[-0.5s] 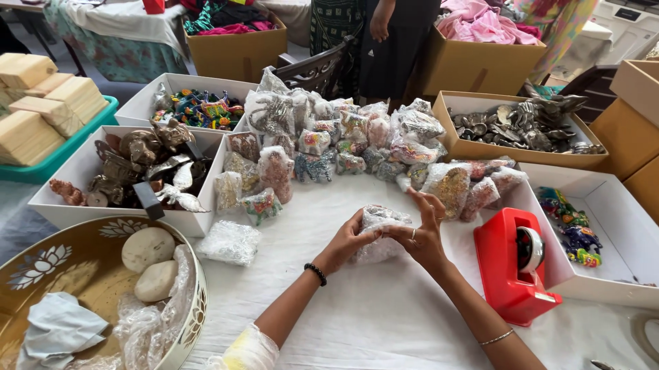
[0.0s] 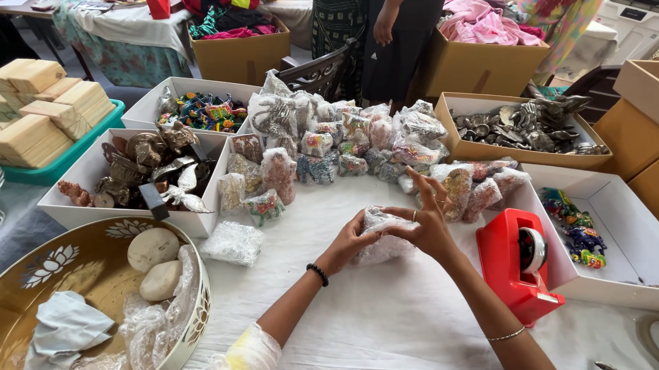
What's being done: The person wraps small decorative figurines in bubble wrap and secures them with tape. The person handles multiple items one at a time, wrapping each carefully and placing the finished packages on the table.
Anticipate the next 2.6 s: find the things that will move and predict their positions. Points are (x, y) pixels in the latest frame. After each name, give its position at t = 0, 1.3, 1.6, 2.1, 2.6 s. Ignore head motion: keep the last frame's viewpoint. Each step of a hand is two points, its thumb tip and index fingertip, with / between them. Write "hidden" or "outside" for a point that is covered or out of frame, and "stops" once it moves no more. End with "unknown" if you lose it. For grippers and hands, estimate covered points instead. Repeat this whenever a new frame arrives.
left hand: (380, 234)/(381, 214) (381, 237)/(381, 209) (385, 242)/(384, 207) (382, 239)/(370, 200) (384, 224)/(374, 203)
right hand: (385, 235)/(386, 213) (383, 214)/(386, 203) (395, 213)/(394, 201) (402, 222)/(399, 207) (401, 230)/(405, 207)

